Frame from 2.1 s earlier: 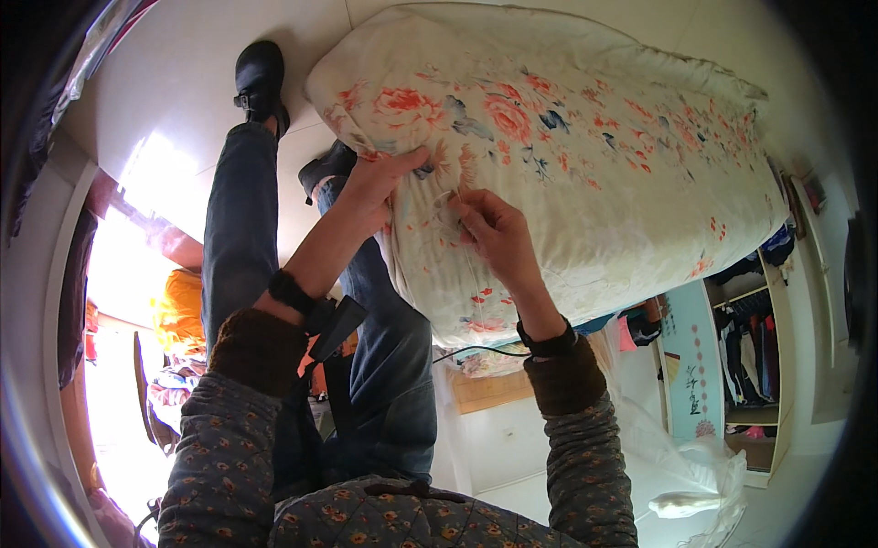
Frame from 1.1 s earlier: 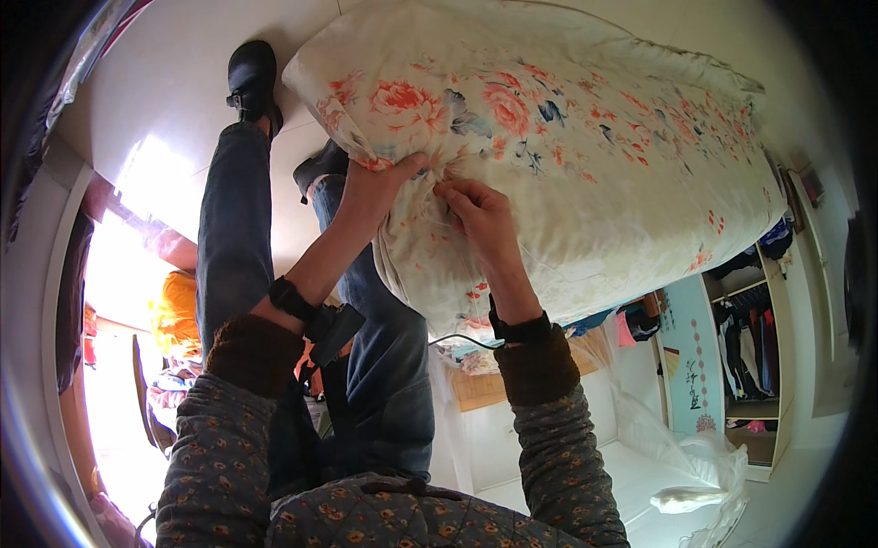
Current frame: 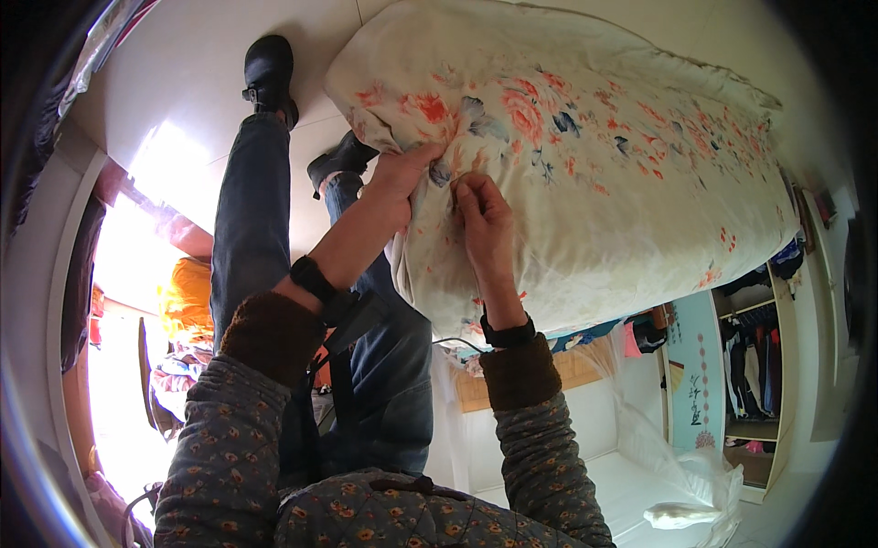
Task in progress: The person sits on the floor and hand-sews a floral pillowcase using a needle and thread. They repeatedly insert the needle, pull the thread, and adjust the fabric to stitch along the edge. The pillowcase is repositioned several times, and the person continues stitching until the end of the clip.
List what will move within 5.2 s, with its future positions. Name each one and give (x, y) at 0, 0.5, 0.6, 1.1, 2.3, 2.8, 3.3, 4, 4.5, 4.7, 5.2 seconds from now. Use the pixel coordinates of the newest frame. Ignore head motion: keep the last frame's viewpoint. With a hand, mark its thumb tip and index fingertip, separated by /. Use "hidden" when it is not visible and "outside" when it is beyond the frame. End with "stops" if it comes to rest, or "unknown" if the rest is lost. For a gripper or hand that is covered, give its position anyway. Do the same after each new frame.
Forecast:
sewing needle with white thread: (456, 181) (471, 163) (472, 161) (464, 169) (486, 75) (670, 21) (455, 163) (440, 146) (447, 141) stops
left hand: (438, 148)/(435, 138) (441, 150)/(433, 133) (440, 146)/(433, 128) (448, 154)/(440, 133) (427, 105)/(435, 99) (426, 99)/(431, 92) (423, 99)/(426, 88) (431, 106)/(414, 83) (430, 105)/(416, 84) (434, 111)/(417, 87) (439, 117)/(424, 94)
right hand: (462, 185)/(455, 189) (463, 180)/(461, 185) (463, 181)/(462, 187) (466, 178)/(466, 183) (489, 50)/(477, 59) (657, 20)/(649, 14) (469, 153)/(463, 158) (450, 149)/(443, 152) stops

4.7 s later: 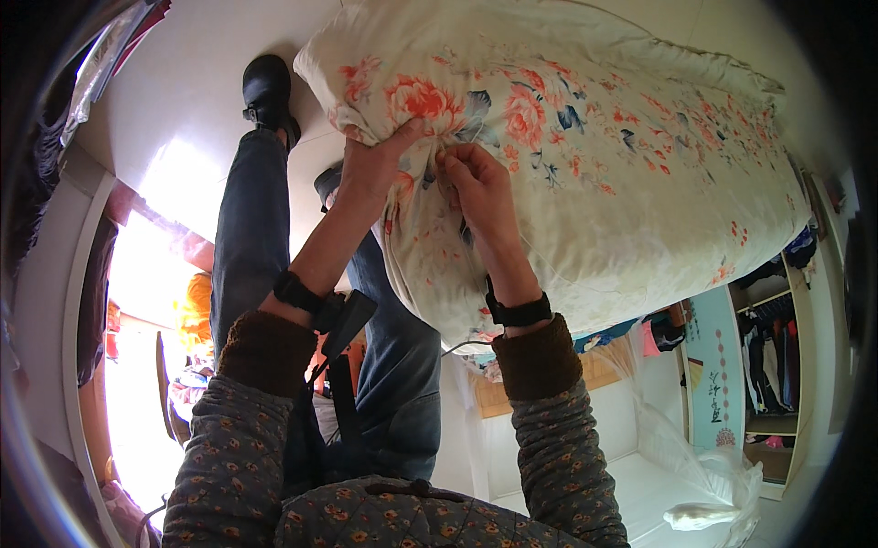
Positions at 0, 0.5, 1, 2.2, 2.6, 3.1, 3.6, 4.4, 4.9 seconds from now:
cream floral quilt cover: (565, 163) (567, 167) (569, 165) (565, 160) (574, 158) (581, 153) (559, 151) (573, 157) (571, 154)
sewing needle with white thread: (442, 151) (443, 151) (448, 141) (449, 138) (480, 149) (517, 146) (522, 36) (494, 36) hidden
left hand: (423, 123)/(406, 99) (429, 128)/(414, 105) (417, 110)/(418, 100) (426, 111)/(426, 101) (437, 113)/(436, 95) (445, 127)/(442, 102) (430, 114)/(428, 94) (407, 75)/(422, 68) (391, 77)/(403, 69)
right hand: (447, 156)/(440, 161) (449, 155)/(440, 158) (456, 144)/(448, 148) (452, 146)/(456, 146) (496, 189)/(493, 163) (505, 159)/(502, 151) (531, 27)/(522, 33) (496, 19)/(490, 19) unknown

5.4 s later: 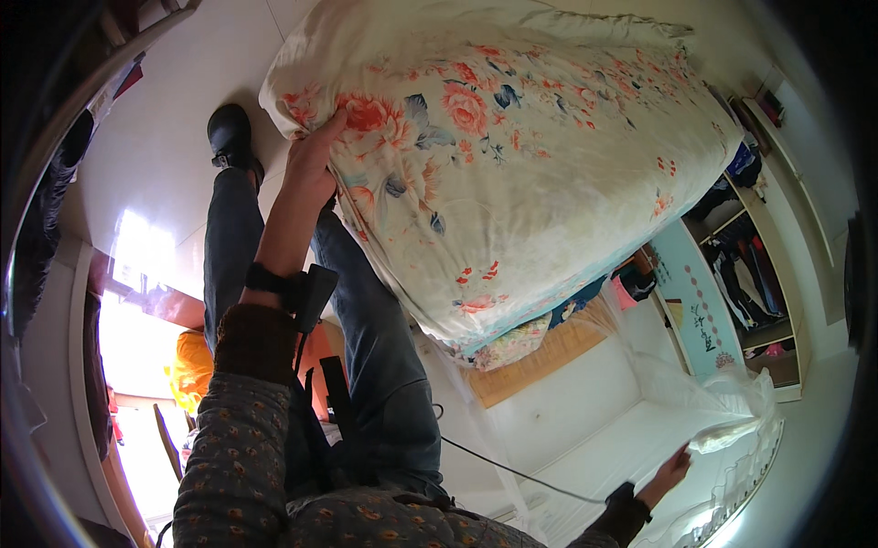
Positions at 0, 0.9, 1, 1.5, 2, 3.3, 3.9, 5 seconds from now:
cream floral quilt cover: (505, 148) (489, 147) (488, 145) (487, 145) (488, 151) (496, 140) stops
sewing needle with white thread: (687, 447) (422, 119) (419, 102) (414, 92) (634, 77) (404, 136) (391, 132) (395, 117)
left hand: (343, 109)/(345, 98) (352, 106)/(355, 92) (353, 108)/(355, 96) (352, 108)/(354, 96) (347, 107)/(346, 96) (345, 105)/(351, 96) (361, 108)/(349, 93) (353, 88)/(365, 85)
right hand: (681, 450)/(682, 447) (425, 124)/(425, 112) (421, 121)/(422, 110) (423, 104)/(419, 96) (628, 78)/(630, 76) (413, 137)/(415, 143) (398, 136)/(396, 139) (401, 123)/(395, 124)

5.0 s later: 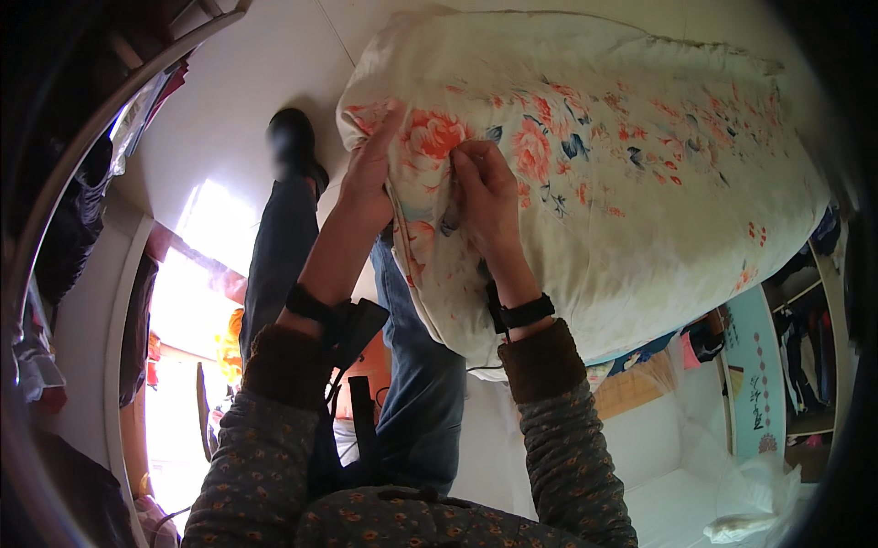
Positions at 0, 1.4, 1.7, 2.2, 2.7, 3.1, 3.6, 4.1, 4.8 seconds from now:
sewing needle with white thread: (453, 148) (448, 156) (448, 160) (457, 145) (424, 123) (427, 130) (453, 22) (463, 40) (501, 127)
left hand: (402, 112)/(421, 107) (420, 137)/(422, 122) (416, 134)/(418, 120) (426, 136)/(416, 119) (395, 123)/(402, 106) (398, 126)/(410, 113) (384, 117)/(398, 104) (407, 90)/(420, 87) (385, 68)/(393, 69)
right hand: (459, 156)/(454, 157) (449, 165)/(451, 165) (450, 166)/(450, 166) (457, 149)/(465, 145) (430, 126)/(433, 125) (434, 132)/(436, 135) outside/(449, 25) (482, 29)/(472, 37) (512, 119)/(506, 121)

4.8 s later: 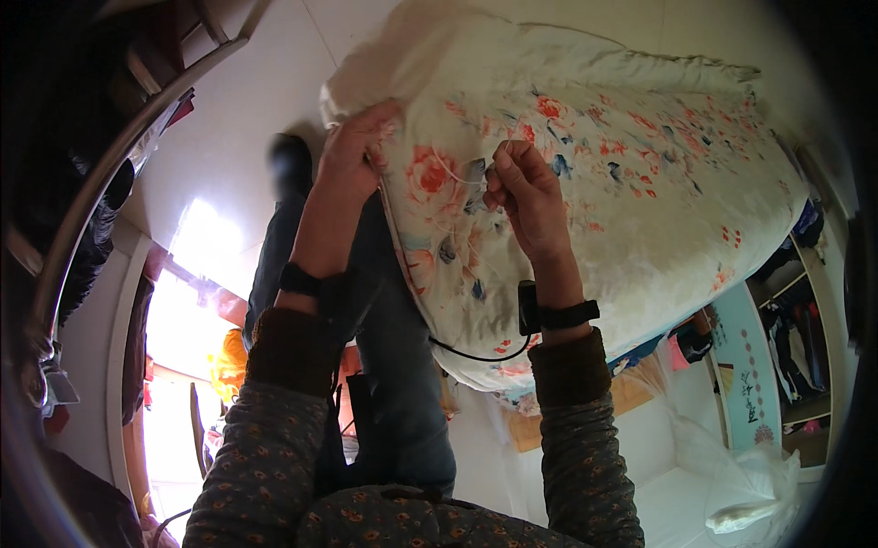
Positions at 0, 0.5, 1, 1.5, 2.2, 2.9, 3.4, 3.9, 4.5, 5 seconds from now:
cream floral quilt cover: (562, 195) (549, 190) (548, 185) (539, 187) (541, 192) (545, 188) (543, 187) (543, 179) (531, 172) (538, 182)
sewing needle with white thread: (494, 160) (536, 121) (442, 173) (420, 178) (418, 163) (441, 156) (440, 148) (423, 120) (486, 58) (464, 78)
left hand: (388, 103)/(394, 102) (352, 102)/(363, 126) (379, 131)/(371, 122) (379, 130)/(367, 113) (409, 147)/(391, 129) (418, 123)/(408, 110) (422, 137)/(404, 122) (417, 117)/(397, 100) (391, 114)/(376, 99) (386, 115)/(374, 95)
right hand: (503, 153)/(498, 154) (545, 124)/(539, 124) (450, 169)/(446, 173) (430, 184)/(423, 181) (426, 157)/(421, 161) (448, 162)/(441, 160) (446, 152)/(447, 151) (435, 129)/(431, 116) (489, 57)/(487, 49) (480, 60)/(475, 61)

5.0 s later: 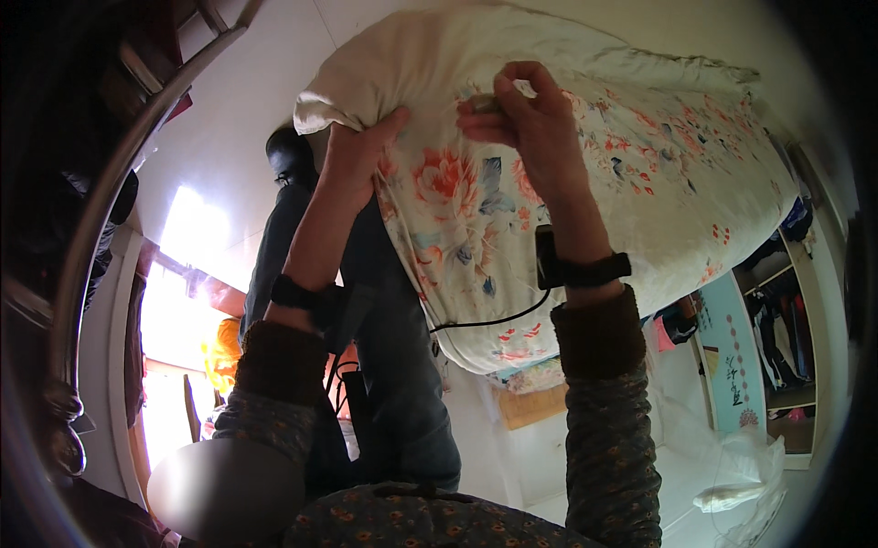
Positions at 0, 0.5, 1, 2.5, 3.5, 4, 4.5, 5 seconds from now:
cream floral quilt cover: (551, 186) (558, 198) (558, 198) (555, 188) (555, 180) (570, 181) (559, 174) (550, 165)
sewing needle with white thread: (494, 88) (745, 382) (643, 525) (438, 128) (423, 133) (420, 135) (432, 124) (430, 127)
left hand: (405, 114)/(389, 91) (393, 113)/(377, 94) (384, 114)/(367, 97) (376, 108)/(369, 92) (396, 120)/(369, 99) (396, 117)/(366, 99) (360, 98)/(362, 89) (342, 44)/(348, 40)
right hand: (513, 73)/(505, 71) (752, 395)/(747, 406) (643, 522)/(638, 525) (447, 130)/(446, 135) (433, 133)/(433, 134) (428, 137)/(427, 134) (437, 126)/(432, 129) (441, 130)/(436, 132)

